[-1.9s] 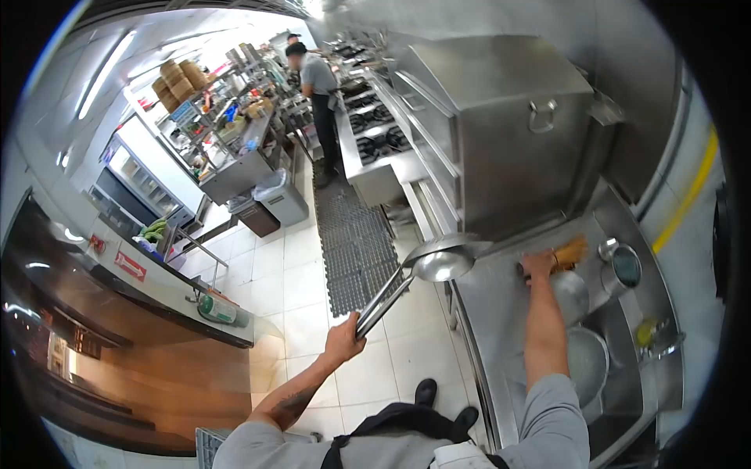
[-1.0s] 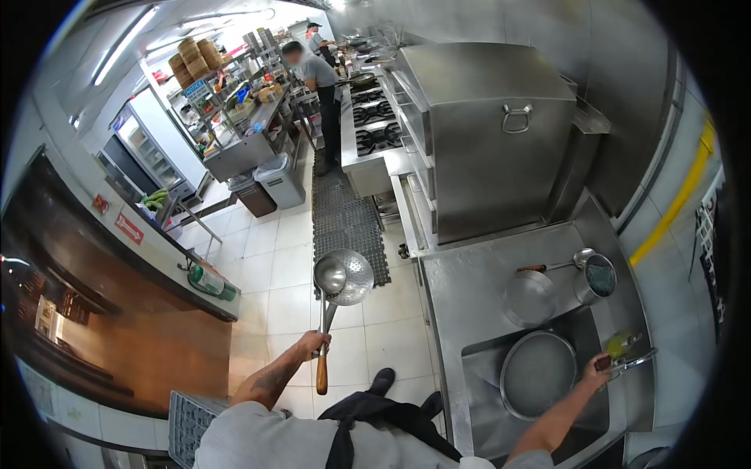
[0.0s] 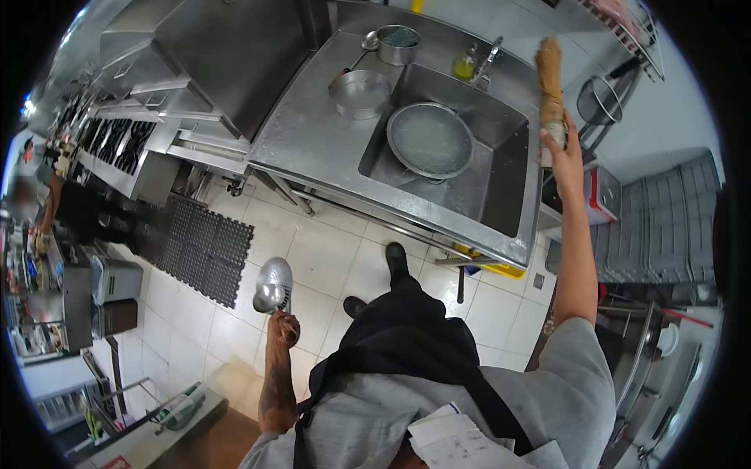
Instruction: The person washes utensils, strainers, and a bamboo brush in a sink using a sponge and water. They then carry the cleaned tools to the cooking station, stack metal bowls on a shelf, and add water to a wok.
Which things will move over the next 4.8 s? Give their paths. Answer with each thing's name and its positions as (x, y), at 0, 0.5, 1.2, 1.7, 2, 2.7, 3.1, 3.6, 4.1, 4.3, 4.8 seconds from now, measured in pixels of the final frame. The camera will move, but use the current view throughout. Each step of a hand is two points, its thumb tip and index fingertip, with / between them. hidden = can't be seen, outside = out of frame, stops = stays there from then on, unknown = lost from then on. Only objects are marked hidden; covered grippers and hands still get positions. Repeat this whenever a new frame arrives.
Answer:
steel ladle with wooden handle: (271, 301) (274, 301) (254, 284) (248, 282) (245, 256) (212, 315) (180, 359) (121, 361) (103, 377) (92, 379) (70, 371)
perforated steel skimmer: (276, 279) (263, 269) (242, 279) (240, 294) (228, 248) (192, 316) (172, 364) (112, 359) (97, 380) (87, 379) (67, 370)
bamboo wok brush: (550, 96) (362, 209) (276, 261) (269, 267) (263, 240) (216, 292) (187, 335) (121, 347) (101, 365) (87, 368) (67, 362)
shallow round metal pan: (360, 94) (360, 94) (361, 92) (451, 116) (467, 106) (444, 143) (224, 185) (189, 221) (87, 280) (127, 271) (84, 316)
left hand: (285, 312)/(283, 317) (290, 297)/(294, 296) (259, 271)/(267, 265) (249, 272)/(258, 269) (245, 245)/(252, 244) (207, 302)/(214, 290) (173, 340)/(181, 332) (121, 355)/(123, 352) (102, 370)/(103, 366) (90, 377)/(91, 373) (70, 370)/(70, 367)
right hand: (537, 149)/(555, 127) (396, 255)/(392, 213) (373, 113)/(374, 99) (458, 81)/(469, 89) (482, 80)/(483, 87) (422, 121)/(442, 116) (192, 187)/(215, 182) (167, 235)/(176, 223) (82, 288)/(83, 283) (108, 277)/(112, 273) (72, 319)/(75, 313)

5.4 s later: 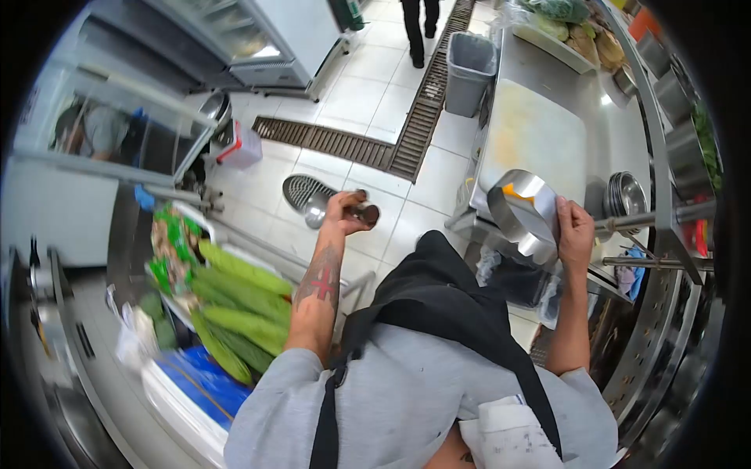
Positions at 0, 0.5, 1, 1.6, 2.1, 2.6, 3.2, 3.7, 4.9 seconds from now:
steel ladle with wooden handle: (322, 211) (286, 116) (348, 6) outside outside outside outside outside (623, 17)
perforated steel skimmer: (304, 193) (273, 105) outside outside outside outside outside outside (627, 20)
bamboo wok brush: (366, 215) (313, 111) (366, 1) outside outside outside outside outside (623, 18)
shallow round metal pan: (523, 217) (446, 21) (451, 62) outside outside hidden hidden hidden hidden
left hand: (353, 192)/(361, 193) (303, 107)/(316, 108) (355, 5)/(360, 8) outside outside outside outside outside (623, 18)/(622, 19)
right hand: (557, 197)/(558, 221) (449, 26)/(460, 39) (448, 68)/(455, 73) outside outside outside outside outside (585, 21)/(583, 23)

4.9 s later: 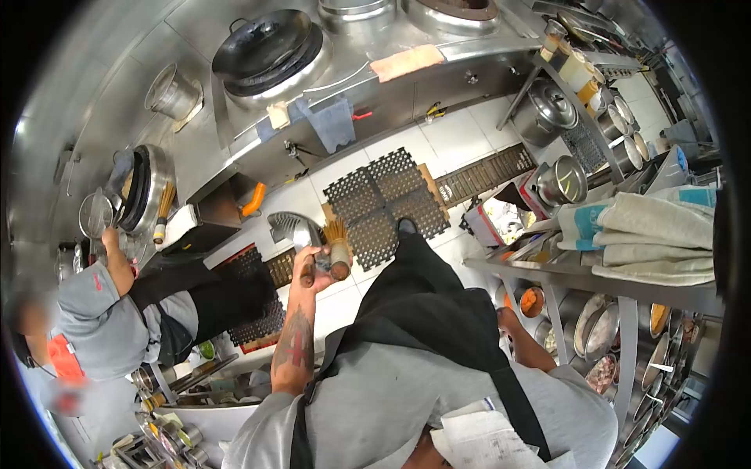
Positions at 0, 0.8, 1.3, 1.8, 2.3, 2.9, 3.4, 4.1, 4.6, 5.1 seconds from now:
steel ladle with wooden handle: (307, 250) (259, 208) (274, 112) (358, 29) (316, 50) (395, 30) (398, 53) (386, 1) (371, 9) outside
perforated steel skimmer: (291, 229) (255, 183) (205, 38) outside outside outside (416, 14) (407, 23) stops
bamboo wok brush: (338, 249) (296, 169) (293, 70) outside (373, 44) (373, 53) stops
left hand: (317, 248)/(328, 250) (280, 147)/(290, 148) (336, 56)/(325, 60) (413, 7)/(409, 3) (358, 28)/(356, 29) (428, 14)/(429, 13) (419, 41)/(417, 37) (394, 3)/(393, 9) (320, 32)/(326, 34) (286, 33)/(285, 34)
right hand: (491, 316)/(495, 316) (432, 32)/(429, 32) (398, 27)/(397, 29) (416, 10)/(411, 14) (380, 45)/(388, 34) (423, 3)/(417, 18) (430, 33)/(429, 38) (398, 1)/(400, 7) outside outside

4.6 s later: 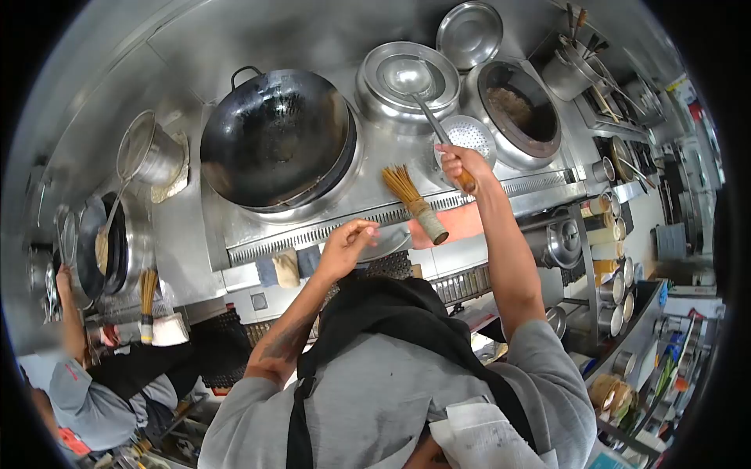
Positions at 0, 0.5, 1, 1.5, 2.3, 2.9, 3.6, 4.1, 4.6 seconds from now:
steel ladle with wooden handle: (431, 117) (467, 117) (416, 63) (427, 57) (431, 196) stops
black wok: (276, 138) (276, 138) (276, 141) (275, 139) (276, 141) (280, 142) (312, 147) stops
left hand: (371, 228)/(378, 226) (317, 194)/(314, 188) (313, 201)/(306, 197) (305, 198)/(301, 189) (307, 199)/(300, 199) (321, 198)/(302, 208) (470, 224)/(467, 218) unknown
right hand: (447, 144)/(440, 145) (479, 181)/(485, 175) (422, 78)/(425, 79) (441, 103)/(448, 93) (428, 227)/(436, 211) (441, 256)/(445, 234) (544, 321)/(547, 312) unknown

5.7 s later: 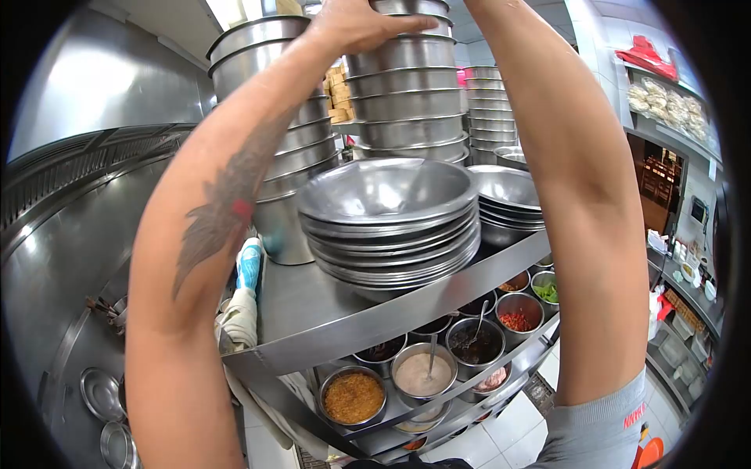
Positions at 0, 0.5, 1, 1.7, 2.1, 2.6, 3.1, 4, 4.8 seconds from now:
small deep steel pot: hidden hidden hidden (111, 443) (98, 443) (114, 443) (88, 453) (93, 447) (106, 438)

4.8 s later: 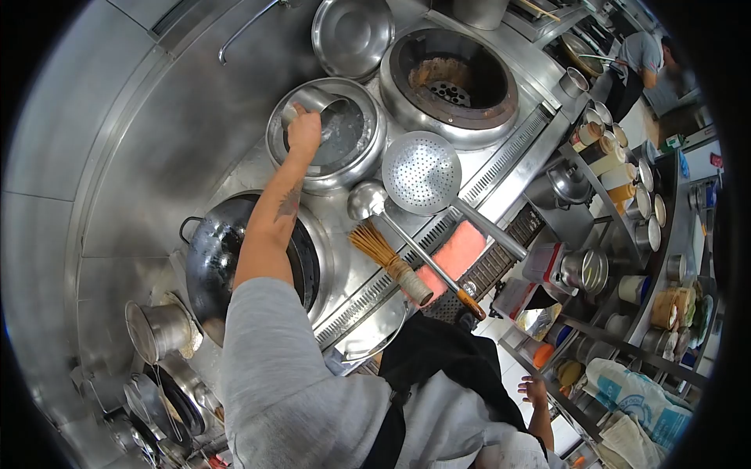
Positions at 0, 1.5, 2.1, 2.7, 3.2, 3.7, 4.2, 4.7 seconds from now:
small deep steel pot: (315, 110) (249, 164) stops
white and blue towel: (640, 399) (640, 399) (640, 399) (640, 399) (640, 399) (665, 417) (632, 383) (605, 407)
left hand: (313, 119)/(310, 118) (218, 139)/(213, 141) (241, 45)/(222, 45) (406, 14)/outside (629, 415)/(670, 375) (640, 445)/(656, 430) (604, 432)/(612, 425) (447, 255)/(445, 249)
right hand: (526, 386)/(522, 380) (534, 347)/(529, 347) (526, 367)/(521, 363) (485, 361)/(493, 344) (541, 373)/(547, 368) (599, 456)/(605, 450) (629, 410)/(629, 409) (521, 378)/(519, 376)

